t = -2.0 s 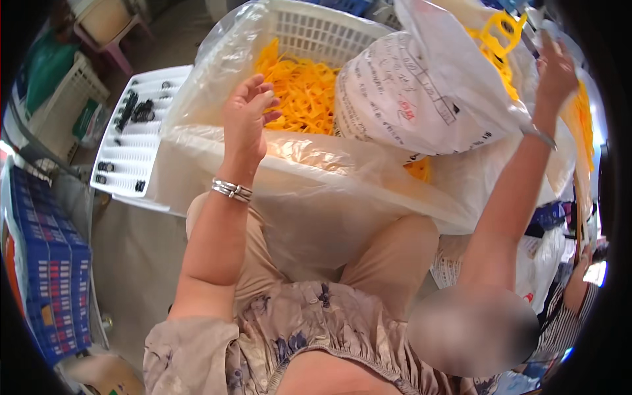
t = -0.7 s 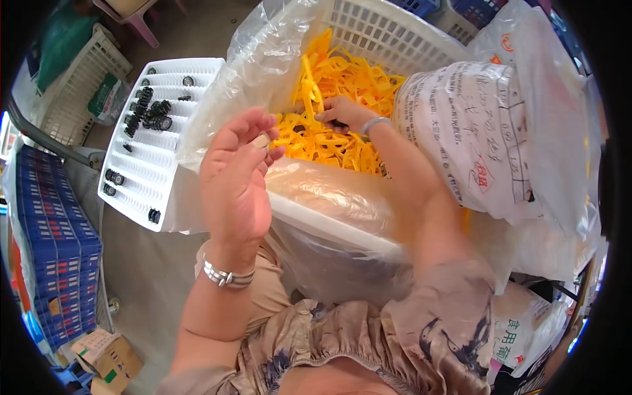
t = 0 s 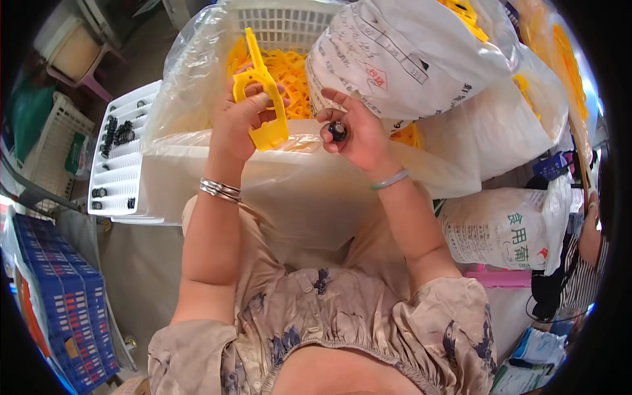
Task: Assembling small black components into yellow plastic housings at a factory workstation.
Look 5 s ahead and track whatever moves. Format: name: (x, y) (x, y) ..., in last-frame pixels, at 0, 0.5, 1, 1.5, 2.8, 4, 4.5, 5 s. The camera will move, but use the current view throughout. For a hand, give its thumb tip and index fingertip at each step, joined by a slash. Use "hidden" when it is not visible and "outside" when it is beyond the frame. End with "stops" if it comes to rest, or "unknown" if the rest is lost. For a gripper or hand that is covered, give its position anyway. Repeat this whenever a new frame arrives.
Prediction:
yellow plastic housing: (261, 99) (331, 114) (311, 101) (299, 92) (307, 128) (318, 131) (317, 130) (323, 124)
small black round component: (338, 130) (330, 132) (319, 117) (315, 108) (315, 122) (318, 117) (321, 116) (324, 113)
left hand: (268, 93)/(268, 71) (328, 147)/(333, 100) (322, 126)/(310, 76) (314, 116)/(294, 70) (290, 94)/(313, 102) (299, 97)/(319, 105) (308, 101)/(322, 106) (317, 114)/(326, 111)
right hand: (344, 97)/(322, 96) (353, 93)/(326, 90) (337, 104)/(313, 106) (336, 110)/(327, 111) (326, 129)/(327, 121) (327, 124)/(330, 116) (328, 123)/(332, 116) (329, 123)/(335, 115)

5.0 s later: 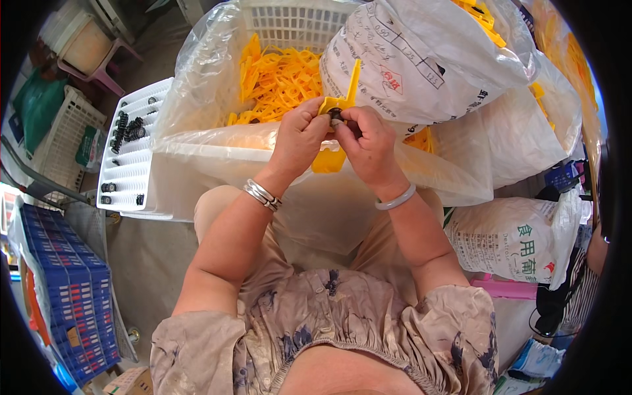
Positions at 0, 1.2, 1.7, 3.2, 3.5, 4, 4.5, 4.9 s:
yellow plastic housing: (334, 126) (331, 133) outside hidden hidden hidden hidden hidden
small black round component: (336, 116) (329, 129) outside hidden hidden hidden hidden hidden
yellow plastic housing: hidden hidden hidden (250, 107) (264, 95) (314, 137) (350, 121) (356, 122)
left hand: (328, 116)/(338, 113) (331, 137)/(334, 105) (263, 78)/(249, 60) (196, 105)/(198, 92) (212, 97)/(228, 93) (289, 101)/(322, 101) (352, 147)/(353, 103) (352, 144)/(359, 108)

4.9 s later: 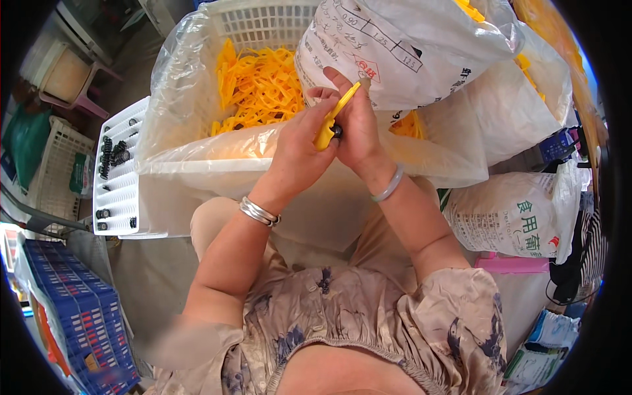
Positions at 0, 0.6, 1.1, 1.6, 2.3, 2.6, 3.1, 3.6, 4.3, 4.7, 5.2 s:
yellow plastic housing: (333, 118) (296, 135) (301, 135) (305, 138) (304, 135) (303, 131) (308, 137) (310, 139) (311, 130) stops
small black round component: (336, 130) (298, 109) (311, 112) (313, 114) (304, 124) (302, 122) (303, 124) (306, 125) (315, 115) stops
left hand: (332, 141)/(334, 104) (288, 107)/(293, 87) (299, 114)/(300, 87) (301, 105)/(308, 88) (283, 98)/(296, 91) (272, 93)/(294, 86) (278, 95)/(303, 98) (289, 98)/(307, 103) (310, 135)/(320, 104) (311, 128)/(322, 107) (310, 121)/(318, 106)
right hand: (356, 82)/(326, 74) (323, 119)/(321, 92) (315, 126)/(316, 96) (325, 123)/(311, 92) (318, 132)/(314, 113) (317, 129)/(314, 118) (319, 127)/(314, 116) (321, 129)/(316, 118) (331, 121)/(325, 110) stops

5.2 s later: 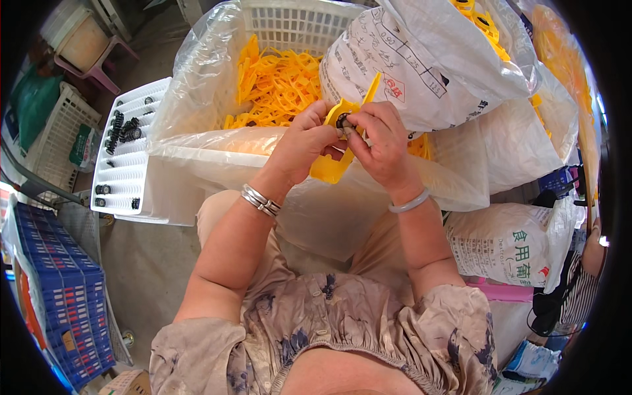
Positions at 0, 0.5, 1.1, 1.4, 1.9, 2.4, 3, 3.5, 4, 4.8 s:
yellow plastic housing: (340, 136) (342, 128) (345, 127) (346, 128) (347, 127) (350, 126) (347, 121) (488, 2) hidden hidden
small black round component: (345, 121) (345, 117) (347, 117) (348, 117) (347, 118) (349, 117) (344, 118) outside hidden hidden
left hand: (339, 129)/(348, 116) (337, 131)/(348, 106) (341, 129)/(350, 108) (342, 124)/(352, 115) (339, 123)/(350, 109) (343, 127)/(352, 109) (332, 127)/(318, 86) (313, 113)/(308, 93) (317, 137)/(316, 134) (293, 149)/(295, 129)
right hand: (355, 130)/(356, 119) (357, 128)/(357, 115) (358, 125)/(359, 114) (358, 126)/(360, 115) (358, 125)/(359, 114) (363, 121)/(355, 115) (367, 122)/(368, 113) outside outside (113, 180)/(98, 186)

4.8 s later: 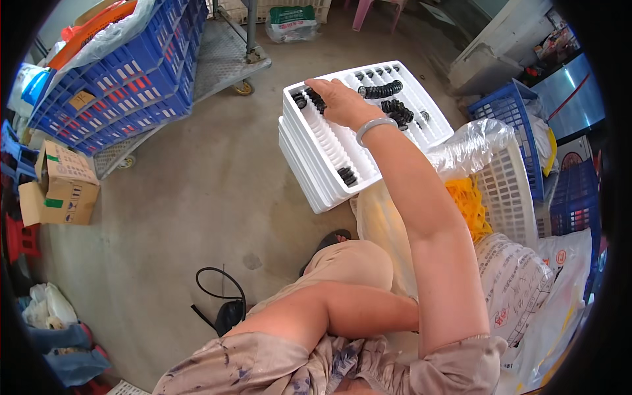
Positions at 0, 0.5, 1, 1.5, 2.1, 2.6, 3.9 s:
left hand: (464, 307)/(474, 298) (457, 317)/(467, 308) (449, 333)/(460, 325) (436, 344)/(447, 339) (437, 338)/(447, 334) (448, 329)/(456, 323) (435, 318)/(456, 300)
right hand: (330, 104)/(311, 83) (331, 108)/(316, 96) (325, 110)/(322, 107) (335, 100)/(328, 98) (411, 135)/(401, 107) (401, 130)/(397, 114) (436, 230)/(439, 228)

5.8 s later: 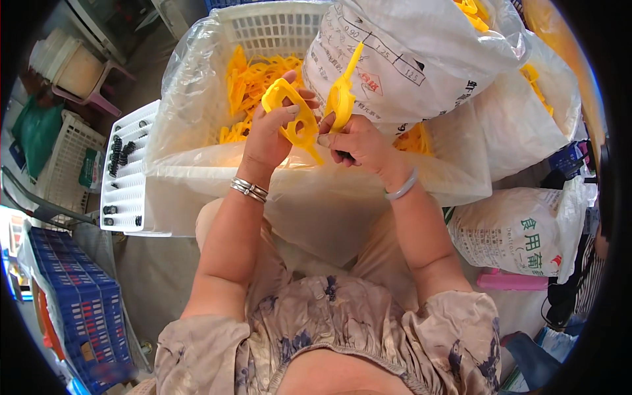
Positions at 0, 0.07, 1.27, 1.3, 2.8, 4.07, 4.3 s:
bunch of black round components: (345, 155) (345, 153) (345, 128) (347, 128) (340, 124) (356, 123) (354, 122)
yellow plastic housing: (292, 118) (291, 117) (284, 126) (287, 129) (309, 163) (314, 166) (316, 160)
yellow plastic housing: (341, 97) (342, 96) (259, 88) (264, 89) (303, 118) (315, 126) (314, 116)
left hand: (295, 109)/(296, 77) (292, 107)/(298, 78) (241, 85)/(267, 75) (242, 87)/(270, 75) (287, 107)/(316, 96) (302, 111)/(323, 106) (307, 115)/(319, 102)
right hand: (322, 139)/(322, 134) (324, 138)/(324, 134) (343, 109)/(326, 105) (347, 110)/(329, 104) (331, 131)/(322, 91) (341, 130)/(333, 109) (339, 126)/(341, 109)

